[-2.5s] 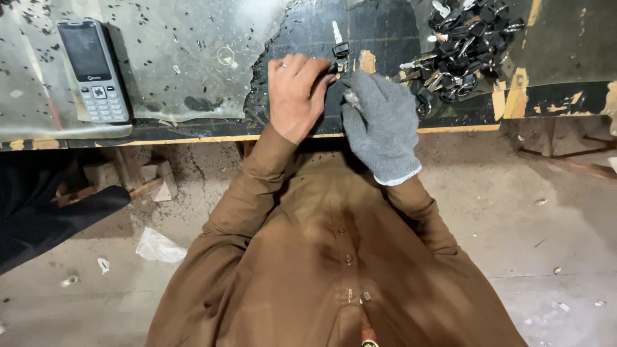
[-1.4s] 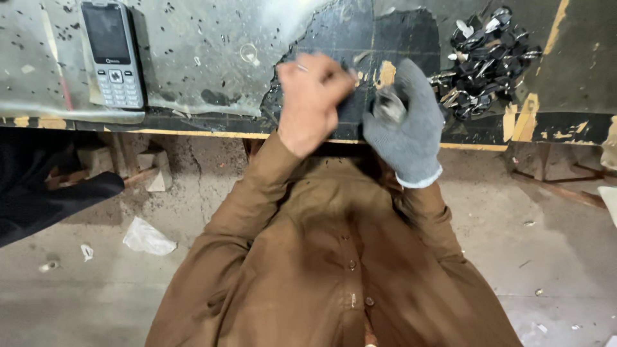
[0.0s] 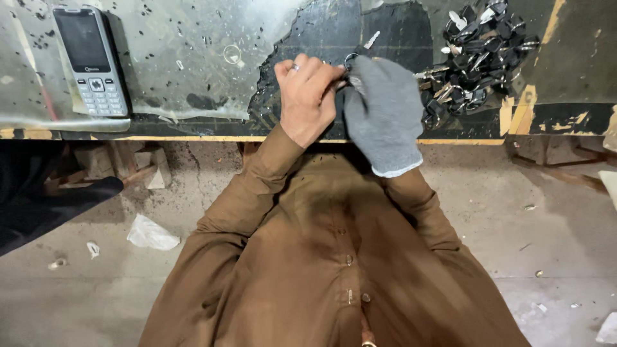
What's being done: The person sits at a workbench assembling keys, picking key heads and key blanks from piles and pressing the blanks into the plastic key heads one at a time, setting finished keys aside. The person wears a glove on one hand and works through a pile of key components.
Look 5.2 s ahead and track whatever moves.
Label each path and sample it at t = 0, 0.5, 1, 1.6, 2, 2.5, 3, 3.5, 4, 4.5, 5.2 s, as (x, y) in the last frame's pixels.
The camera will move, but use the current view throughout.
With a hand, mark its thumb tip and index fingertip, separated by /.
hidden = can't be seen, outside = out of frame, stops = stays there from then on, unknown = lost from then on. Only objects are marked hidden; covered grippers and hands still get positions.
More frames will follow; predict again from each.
small cutter with wrapped handle: (355, 83) (365, 155) (364, 142) (365, 83) (341, 81) (344, 85) (366, 123) (401, 94) (369, 91) (336, 88) hidden
black-headed keys on a ring: hidden hidden (375, 37) (348, 61) (344, 59) (347, 56) (346, 117) (357, 107) (347, 54) (339, 57) (344, 48)
right hand: (352, 94)/(356, 73) (341, 167)/(378, 123) (337, 151)/(368, 115) (353, 89)/(371, 58) (339, 89)/(345, 65) (343, 90)/(345, 69) (340, 124)/(367, 83) (372, 95)/(395, 62) (354, 93)/(381, 57) (340, 95)/(342, 65) (338, 80)/(340, 65)

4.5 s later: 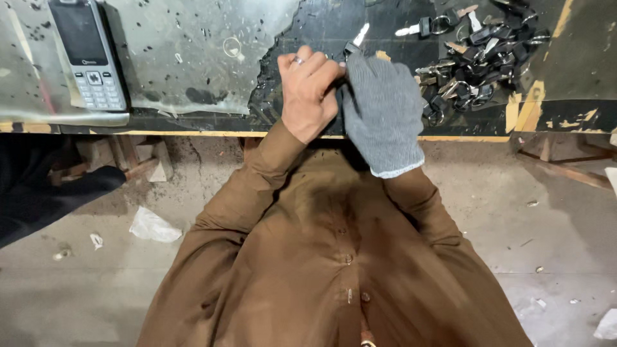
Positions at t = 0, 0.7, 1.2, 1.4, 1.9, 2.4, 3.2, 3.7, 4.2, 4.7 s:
small cutter with wrapped handle: (347, 85) hidden hidden hidden hidden (424, 99) (401, 74) (381, 79) (362, 83) (381, 106)
black-headed keys on a ring: (350, 52) (356, 42) (357, 47) (355, 50) (336, 59) hidden hidden hidden hidden hidden
black-headed keys on a ring: (437, 25) (437, 25) (437, 25) (437, 25) (437, 25) (437, 25) (363, 58) (347, 53) (352, 52) (354, 54)
left hand: (328, 80)/(342, 70) (337, 72)/(344, 60) (337, 80)/(334, 47) (333, 78)/(329, 50) (325, 92)/(323, 62) (373, 21)/outside (341, 73)/(358, 56) (329, 79)/(338, 69) (333, 74)/(338, 64) (310, 102)/(336, 74)
right hand: (350, 92)/(353, 60) (349, 77)/(352, 61) (351, 89)/(352, 63) (346, 90)/(347, 76) (336, 102)/(333, 81) (396, 115)/(440, 63) (374, 84)/(408, 51) (346, 89)/(349, 68) (352, 84)/(360, 59) (362, 115)/(391, 57)

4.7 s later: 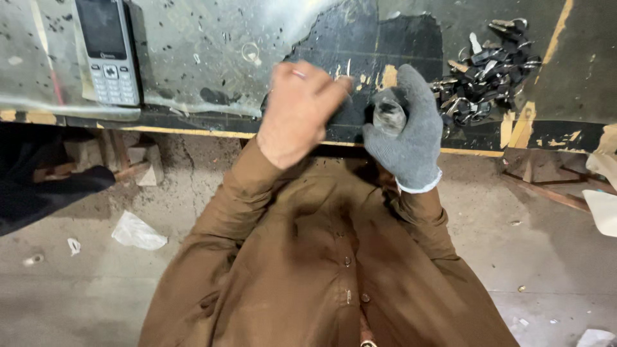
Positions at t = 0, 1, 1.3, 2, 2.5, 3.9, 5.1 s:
small cutter with wrapped handle: (389, 116) (365, 92) hidden hidden hidden hidden (397, 132)
black-headed keys on a ring: (364, 66) (367, 70) (367, 65) (369, 61) (370, 56) (352, 65) hidden
left hand: (320, 109)/(348, 83) (342, 89)/(352, 81) (344, 86)/(353, 81) (352, 82)/(354, 76) (347, 82)/(351, 78) (330, 101)/(334, 77) (405, 44)/(409, 21)
right hand: (369, 124)/(400, 71) (364, 102)/(368, 81) (360, 97)/(361, 80) (362, 90)/(366, 70) (360, 84)/(363, 74) (345, 102)/(345, 75) (370, 139)/(400, 102)

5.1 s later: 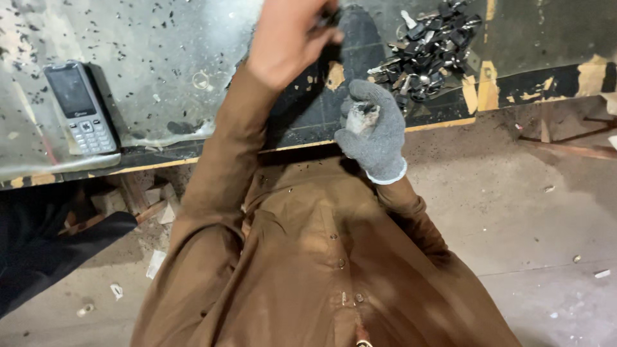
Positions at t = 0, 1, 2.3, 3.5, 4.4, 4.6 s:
small cutter with wrapped handle: (362, 118) (337, 138) (327, 93) (322, 87) (300, 105) (308, 121)
black-headed keys on a ring: (328, 17) (313, 145) (311, 68) (307, 59) (293, 74) (292, 71)
left hand: (340, 31)/(336, 8) (310, 154)/(319, 140) (302, 87)/(300, 74) (298, 79)/(292, 51) (285, 100)/(276, 78) (289, 109)/(281, 83)
right hand: (336, 131)/(358, 87) (320, 144)/(321, 103) (322, 91)/(322, 70) (325, 100)/(320, 74) (306, 116)/(299, 96) (297, 107)/(290, 85)

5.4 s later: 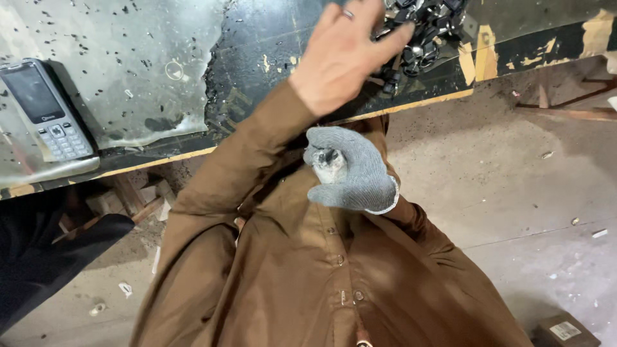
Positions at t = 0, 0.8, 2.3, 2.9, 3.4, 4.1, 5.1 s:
small cutter with wrapped handle: (329, 164) (327, 103) (311, 78) (295, 71) (350, 104) (314, 78) hidden
black-headed keys on a ring: hidden (304, 97) (291, 51) (277, 46) (315, 111) (298, 51) (294, 37)
left hand: (358, 56)/(391, 34) (311, 122)/(313, 99) (281, 72)/(280, 61) (253, 72)/(255, 44) (317, 127)/(306, 119) (280, 80)/(285, 62) (279, 68)/(284, 52)
right hand: (314, 200)/(314, 136) (318, 110)/(312, 75) (302, 81)/(304, 62) (291, 83)/(291, 54) (323, 117)/(341, 66) (309, 86)/(311, 60) (297, 74)/(290, 52)

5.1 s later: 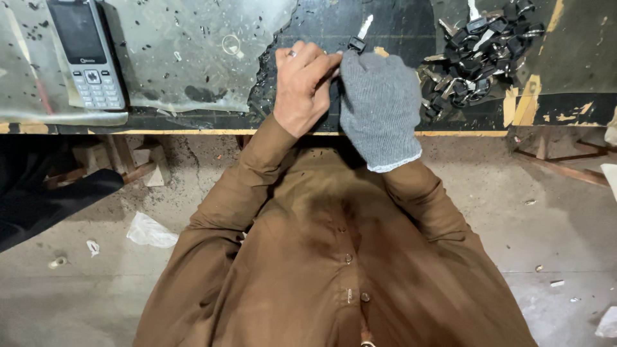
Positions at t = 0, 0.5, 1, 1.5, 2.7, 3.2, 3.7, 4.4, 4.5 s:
small cutter with wrapped handle: hidden hidden (346, 96) (336, 95) (394, 127) (413, 85) (364, 82) hidden hidden
black-headed keys on a ring: (355, 47) (341, 49) (339, 56) (329, 56) hidden hidden hidden hidden hidden
black-headed keys on a ring: hidden hidden hidden hidden hidden (384, 63) (355, 54) (365, 45) (361, 46)
left hand: (331, 72)/(342, 58) (326, 85)/(337, 66) (319, 81)/(307, 38) (309, 78)/(309, 56) (366, 49)/(409, 7) (352, 84)/(373, 67) (329, 80)/(343, 66) (327, 80)/(344, 59) (321, 76)/(343, 55)
right hand: (349, 83)/(349, 61) (341, 79)/(348, 67) (344, 106)/(347, 77) (336, 107)/(337, 82) (363, 136)/(395, 102) (373, 89)/(392, 70) (356, 87)/(365, 66) (354, 74)/(356, 70) (349, 85)/(353, 67)

